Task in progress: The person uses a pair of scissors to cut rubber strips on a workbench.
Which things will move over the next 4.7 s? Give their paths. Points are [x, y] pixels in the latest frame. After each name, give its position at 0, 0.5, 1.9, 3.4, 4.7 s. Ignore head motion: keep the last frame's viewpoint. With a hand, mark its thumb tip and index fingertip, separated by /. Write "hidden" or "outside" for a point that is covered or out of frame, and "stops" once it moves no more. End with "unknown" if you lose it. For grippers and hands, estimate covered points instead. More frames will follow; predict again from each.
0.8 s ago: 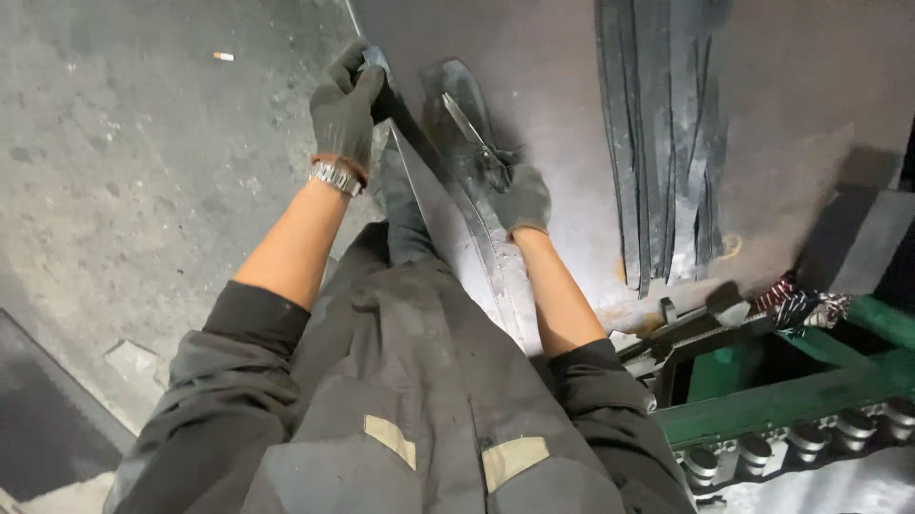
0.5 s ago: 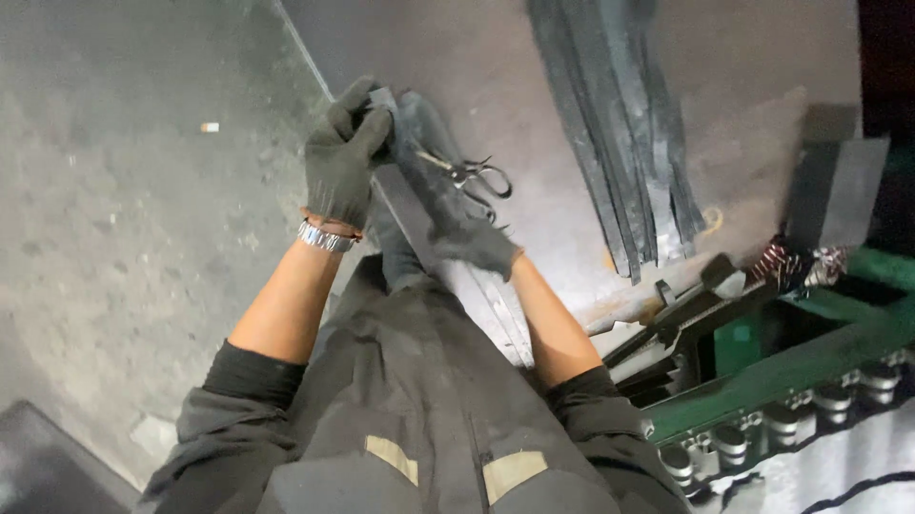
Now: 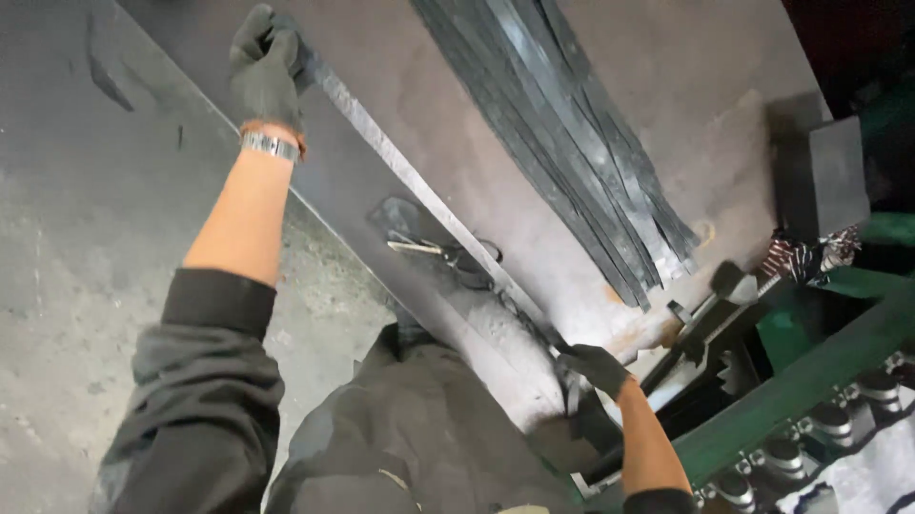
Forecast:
metal scissors: [450, 254] [450, 254] [555, 322] [523, 326] [449, 302]
narrow dark rubber strip: [425, 194] [512, 134] hidden hidden hidden
wide dark rubber strip: [493, 326] [493, 326] [481, 290] [369, 155] [394, 194]
left hand: [290, 38]/[273, 15] [363, 39]/[362, 30] [439, 302]/[461, 254] [419, 253]/[416, 251] [419, 274]/[424, 278]
right hand: [561, 360]/[559, 361] [667, 315]/[662, 315] [498, 320]/[505, 313] [514, 362]/[533, 378] [453, 330]/[462, 338]

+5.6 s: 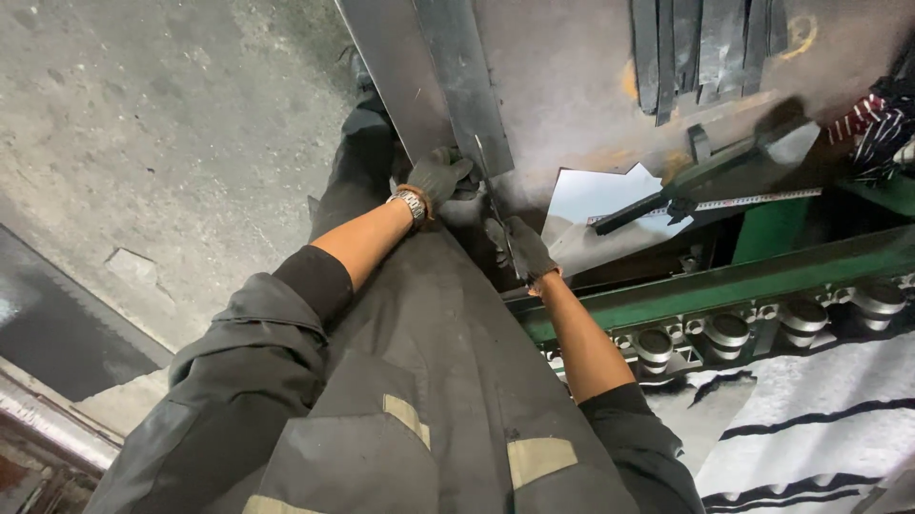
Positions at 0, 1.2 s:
right hand: [499, 229]/[498, 231] [480, 221]/[491, 228]

